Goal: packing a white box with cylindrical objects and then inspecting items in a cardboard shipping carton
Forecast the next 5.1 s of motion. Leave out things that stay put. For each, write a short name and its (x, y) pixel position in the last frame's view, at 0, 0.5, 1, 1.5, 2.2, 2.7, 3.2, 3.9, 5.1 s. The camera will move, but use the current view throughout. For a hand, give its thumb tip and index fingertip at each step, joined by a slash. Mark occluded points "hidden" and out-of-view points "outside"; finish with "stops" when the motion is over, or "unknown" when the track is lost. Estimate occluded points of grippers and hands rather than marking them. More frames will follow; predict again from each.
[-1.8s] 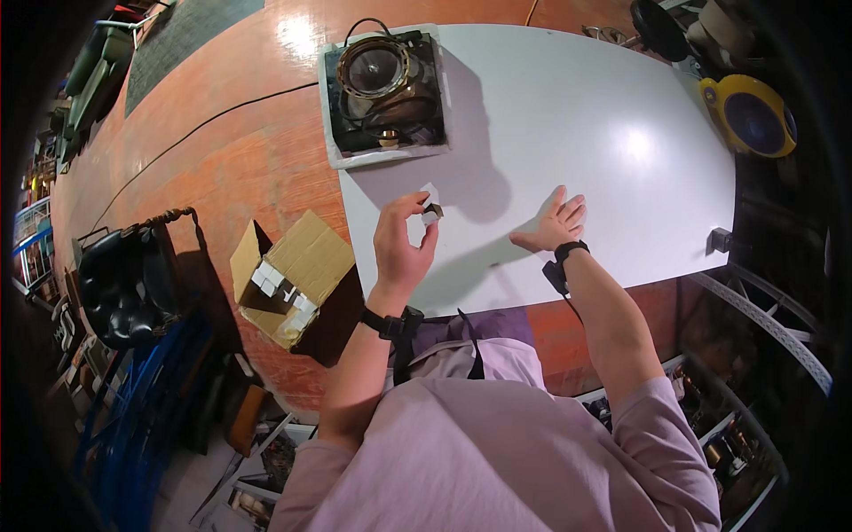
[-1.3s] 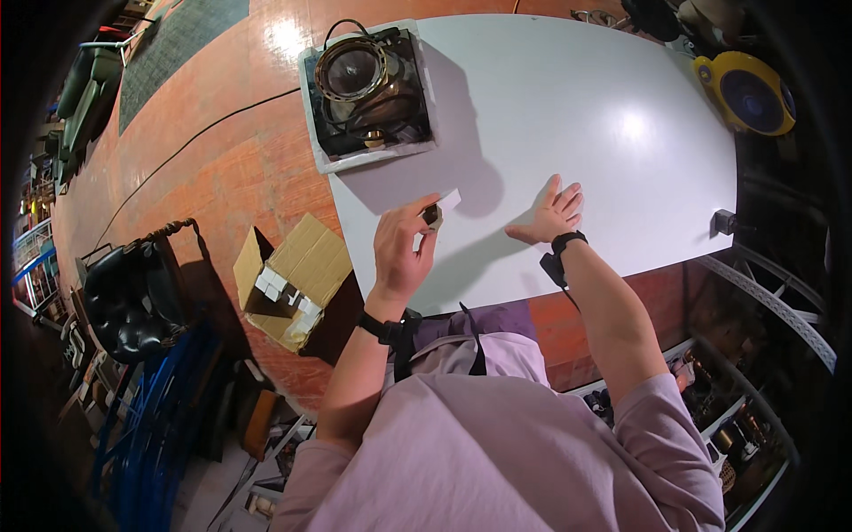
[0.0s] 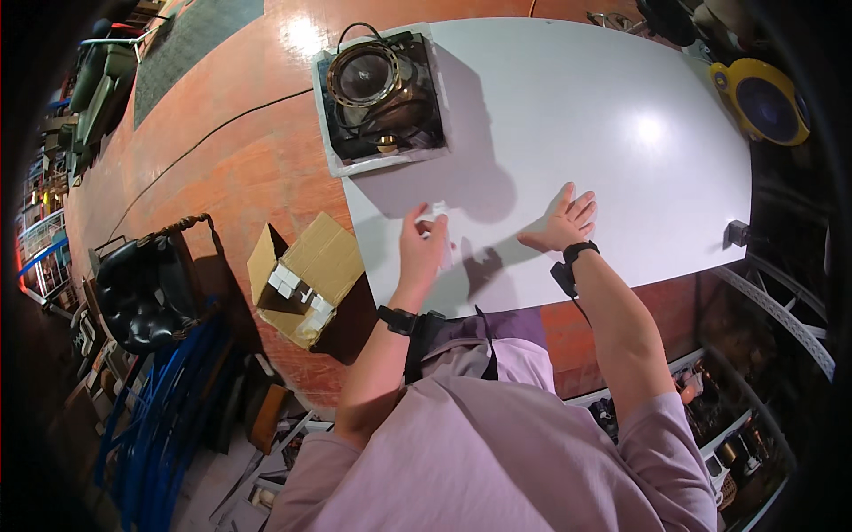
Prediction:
small white cardboard box: (438, 229) (373, 157) (373, 157) (373, 157) (373, 157) (373, 157) hidden hidden hidden
left hand: (443, 220)/(434, 211) (349, 176)/(343, 180) (406, 209)/(405, 200) (399, 314)/(406, 314) (502, 412)/(505, 409) (500, 412)/(502, 410) (399, 489)/(395, 488) (324, 496)/(313, 488) (286, 464)/(286, 457)
right hand: (524, 241)/(578, 186) (525, 239)/(577, 185) (525, 241)/(577, 187) (525, 240)/(576, 186) (529, 200)/(566, 154) (488, 291)/(476, 279) (367, 460)/(359, 459) (317, 487)/(304, 480) (313, 365)/(319, 358)

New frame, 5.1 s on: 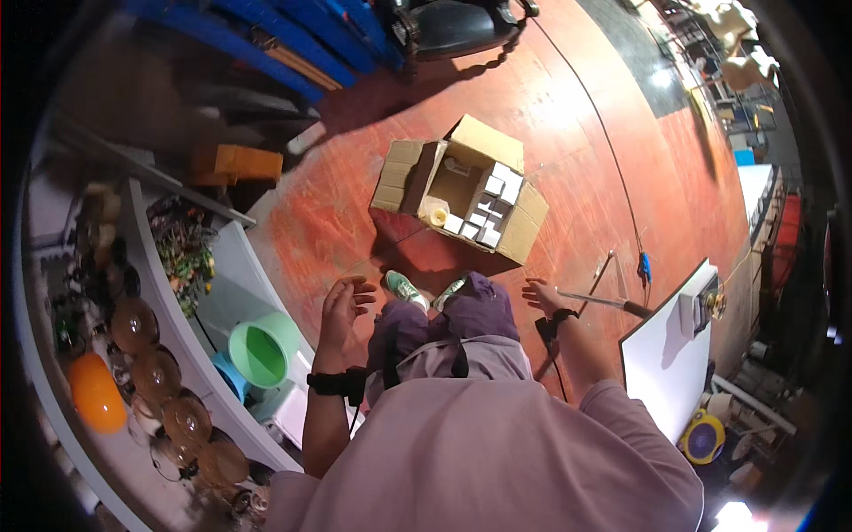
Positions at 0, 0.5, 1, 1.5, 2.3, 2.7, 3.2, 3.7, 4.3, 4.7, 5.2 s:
round white disc: hidden hidden hidden hidden (496, 172) (510, 186) (513, 182) (509, 185) (502, 185) (498, 195) (509, 208)
left hand: (349, 285)/(363, 280) (443, 249)/(446, 252) (460, 212)/(459, 210) (450, 172)/(441, 164) (479, 165)/(484, 169) (486, 177)/(491, 180) (495, 184)/(499, 175) (494, 190)/(502, 179) (491, 188)/(492, 181) (485, 198)/(485, 191) (499, 211)/(503, 206)
right hand: (530, 280)/(525, 279) (518, 256)/(511, 251) (516, 229)/(515, 226) (507, 202)/(506, 200) (509, 184)/(512, 177) (488, 195)/(501, 174) (499, 188)/(502, 172) (495, 194)/(500, 177) (495, 185)/(489, 183) (537, 178)/(533, 174) (545, 182)/(540, 175)

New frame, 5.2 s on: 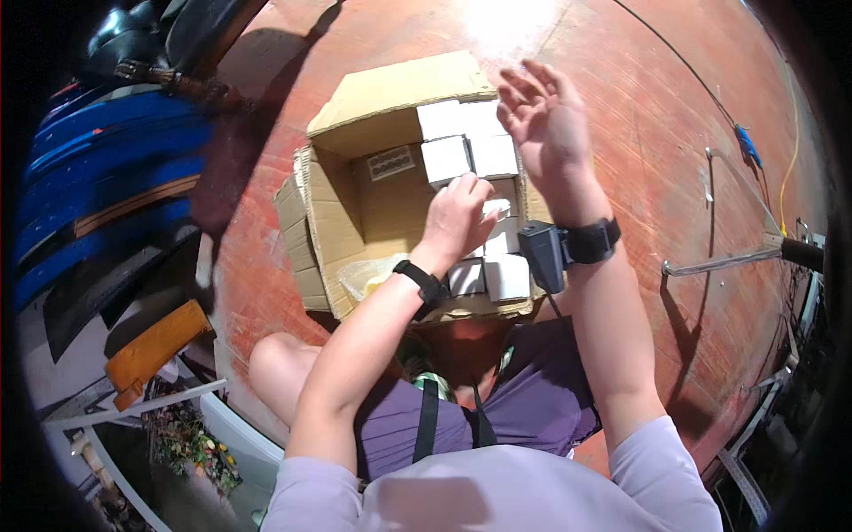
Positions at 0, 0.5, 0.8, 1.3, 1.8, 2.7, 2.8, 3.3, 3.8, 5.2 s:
blister pack of button batteries: (391, 162) (391, 162) (395, 165) (377, 125) (384, 148) (383, 164) (382, 163) (380, 160) (381, 149) (423, 169)
left hand: (489, 210)/(490, 194) (380, 193)/(377, 186) (385, 167)/(382, 154) (387, 162)/(360, 129) (372, 154)/(380, 141) (372, 169)/(384, 156) (371, 168)/(383, 155) (368, 162)/(381, 150) (363, 158)/(374, 146) (365, 166)/(372, 148)
right hand: (548, 68)/(520, 62) (534, 86)/(507, 85) (523, 98)/(502, 95) (447, 102)/(433, 98) (441, 130)/(427, 134) (433, 153)/(422, 145) (433, 151)/(422, 143) (423, 161)/(419, 143) (426, 152)/(422, 138) (471, 115)/(388, 135)

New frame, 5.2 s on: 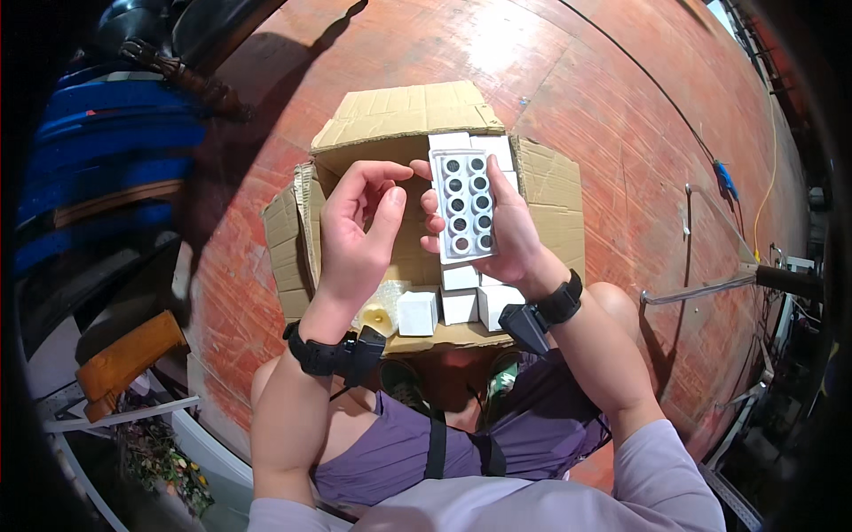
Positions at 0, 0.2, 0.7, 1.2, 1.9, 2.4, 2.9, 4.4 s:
blister pack of button batteries: (467, 206) (462, 206) (462, 206) (455, 210) (451, 216) (450, 216) (446, 223) (422, 193)
left hand: (399, 194)/(407, 177) (399, 191)/(406, 178) (396, 191)/(403, 176) (398, 193)/(400, 176) (398, 190)/(399, 176) (395, 189)/(396, 175) (399, 182)/(403, 180) (393, 187)/(395, 191)
right hand: (496, 154)/(417, 164) (492, 155)/(416, 167) (491, 156)/(414, 167) (487, 155)/(410, 171) (479, 160)/(404, 185) (477, 157)/(403, 183) (471, 163)/(403, 191) (453, 171)/(448, 157)

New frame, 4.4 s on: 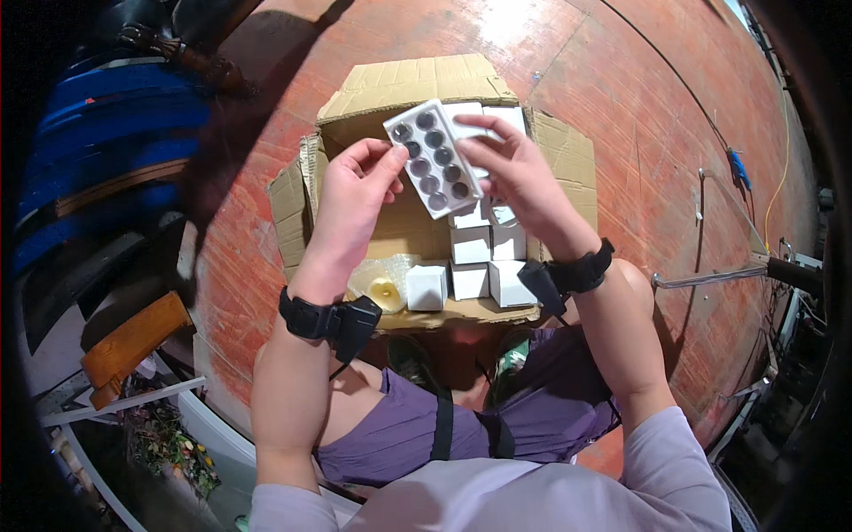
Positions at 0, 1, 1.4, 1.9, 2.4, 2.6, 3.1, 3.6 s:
blister pack of button batteries: (434, 158) (483, 249) (487, 243) (497, 243) (490, 244) stops
left hand: (404, 153)/(406, 157) (481, 250)/(483, 233) (461, 262)/(455, 247) (478, 258)/(474, 249) (396, 160)/(402, 159) (387, 169)/(392, 166) (395, 180)/(397, 175) (300, 197)/(307, 207)
right hand: (467, 137)/(461, 124) (536, 118)/(524, 97) (543, 109)/(523, 95) (534, 111)/(519, 98) (539, 109)/(523, 98) stops

